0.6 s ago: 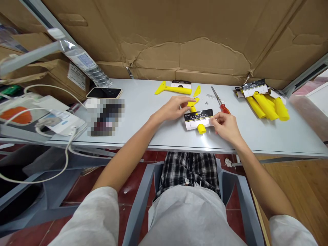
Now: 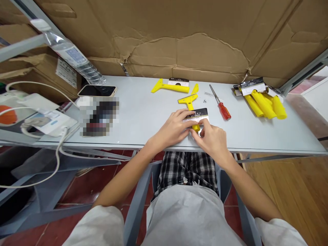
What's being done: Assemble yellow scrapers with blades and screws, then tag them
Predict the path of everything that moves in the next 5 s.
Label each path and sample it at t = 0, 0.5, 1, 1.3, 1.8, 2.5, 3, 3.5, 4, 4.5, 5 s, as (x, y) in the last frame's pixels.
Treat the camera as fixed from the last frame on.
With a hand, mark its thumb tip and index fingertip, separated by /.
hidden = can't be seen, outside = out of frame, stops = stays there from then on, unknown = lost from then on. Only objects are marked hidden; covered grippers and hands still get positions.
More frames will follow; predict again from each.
yellow scraper: (192, 113) (195, 119) (196, 124) (195, 124) (194, 119) stops
black and white tag card: (198, 116) (198, 113) (194, 106) stops
left hand: (189, 128)/(199, 123) (188, 122)/(196, 119) (184, 113)/(191, 111) (185, 112)/(191, 110) (186, 109)/(193, 103) (184, 121)/(185, 114) (185, 118)/(187, 110) (182, 122)/(180, 111) (179, 124)/(179, 113) stops
right hand: (193, 130)/(200, 126) (197, 132)/(202, 133) (199, 141)/(202, 137) (199, 141)/(201, 136) (195, 136)/(199, 131) (197, 130)/(193, 118) (193, 138)/(189, 126) (205, 123)/(204, 112) (204, 123)/(208, 112) stops

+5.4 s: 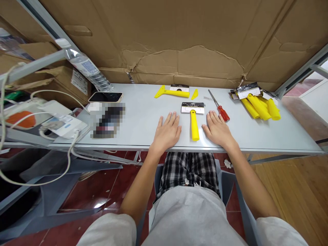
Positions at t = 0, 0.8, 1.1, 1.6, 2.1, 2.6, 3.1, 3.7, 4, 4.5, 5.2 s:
yellow scraper: (194, 122) (194, 124) (197, 127) (229, 142) (267, 99) (266, 104) stops
black and white tag card: (193, 108) (193, 108) (192, 108) (219, 119) (258, 85) (257, 88) stops
yellow scraper: (172, 93) (172, 93) (172, 93) (172, 93) (172, 93) (172, 93) (172, 93) (177, 93) (176, 100) (192, 119) (197, 127)

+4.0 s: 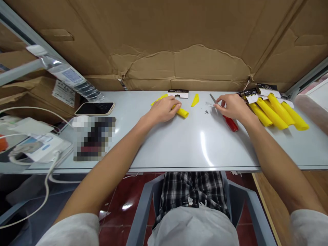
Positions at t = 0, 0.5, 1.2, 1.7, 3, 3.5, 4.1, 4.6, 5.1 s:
yellow scraper: (174, 108) (194, 131) (200, 139) stops
red-handled screwdriver: (224, 115) (228, 113) (220, 109) (229, 110) (231, 105) (231, 107) (225, 115) (210, 114) (212, 115)
left hand: (179, 105)/(181, 106) (199, 137)/(197, 142) (205, 145)/(206, 145) (186, 116)/(188, 114) (152, 88)/(163, 90) stops
right hand: (215, 106)/(217, 104) (225, 110)/(220, 107) (222, 109)/(218, 108) (224, 103)/(222, 100) (237, 82)/(217, 92) (231, 108)/(226, 104) (232, 87)/(222, 97) (228, 89)/(220, 97) (211, 115)/(211, 113)

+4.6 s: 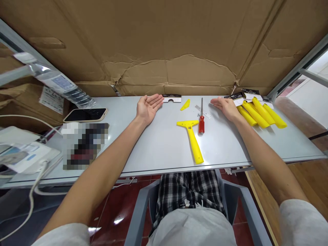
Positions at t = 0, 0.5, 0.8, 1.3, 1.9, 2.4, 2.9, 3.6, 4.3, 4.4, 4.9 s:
red-handled screwdriver: (202, 117) (204, 118) (209, 117) (220, 114) (202, 114) stops
metal scraper blade: (203, 112) (203, 112) (203, 112) (203, 112) (202, 111) (194, 109) (189, 119) (185, 115) (181, 110) (181, 110) (186, 114)
left hand: (147, 95)/(158, 95) (148, 95)/(158, 95) (147, 94)/(158, 95) (164, 99)/(167, 102) (183, 126)/(184, 121) (185, 120)/(186, 113) (187, 115)/(187, 112) (184, 118)/(183, 109) (186, 111)/(182, 112) (183, 109)/(178, 109) (180, 114)/(177, 119)
right hand: (217, 94)/(210, 101) (203, 117)/(203, 116) (208, 118)/(206, 119) (208, 116)/(211, 114) (210, 114)/(212, 115) (200, 113)/(204, 114) (195, 117)/(199, 117) (197, 118)/(196, 110) (186, 118)/(187, 115) (188, 116)/(189, 114) (192, 116)/(195, 115)

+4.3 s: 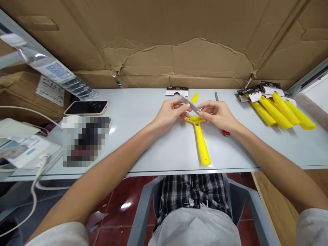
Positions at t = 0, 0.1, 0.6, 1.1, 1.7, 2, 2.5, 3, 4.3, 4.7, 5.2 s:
metal scraper blade: (190, 105) (191, 105) (195, 110) (197, 112) (195, 116) stops
left hand: (195, 106)/(190, 107) (192, 104)/(186, 104) (187, 110)/(184, 115) (188, 116)/(189, 109) (187, 119)/(188, 117) (187, 120)/(190, 118) (187, 121)/(190, 119) (187, 120)/(190, 119) (188, 119)/(190, 118) (188, 119)/(190, 116) (186, 116)/(189, 111)
right hand: (195, 114)/(195, 111) (197, 113)/(197, 110) (201, 112)/(204, 111) (203, 114)/(203, 109) (204, 118)/(203, 116) (203, 120)/(203, 118) (203, 121)/(201, 119) (205, 121)/(202, 121) (205, 121)/(202, 118) (205, 121)/(201, 116) (207, 116)/(205, 111)

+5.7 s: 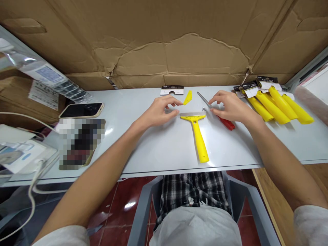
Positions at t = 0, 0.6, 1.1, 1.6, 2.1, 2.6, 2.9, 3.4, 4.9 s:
red-handled screwdriver: (216, 113) (216, 113) (216, 113) (216, 113) (216, 113) (219, 100) (221, 97) (228, 102) hidden
small yellow clamp plate: (188, 98) (188, 98) (188, 97) (189, 97) (190, 97) (190, 97) (190, 97) (186, 100) (192, 92)
left hand: (178, 112)/(183, 107) (176, 110)/(181, 106) (171, 107)/(177, 103) (170, 97)/(175, 97) (169, 92)/(173, 98) (169, 91)/(173, 98) (170, 92)/(173, 99) (170, 93)/(173, 99) (185, 106)/(185, 98)
right hand: (211, 109)/(209, 106) (208, 104)/(205, 102) (189, 100)/(185, 94) (200, 94)/(191, 92) (212, 102)/(207, 101) (216, 100)/(210, 97) (205, 97)/(201, 94) (191, 98)/(192, 100) (196, 96)/(195, 97)

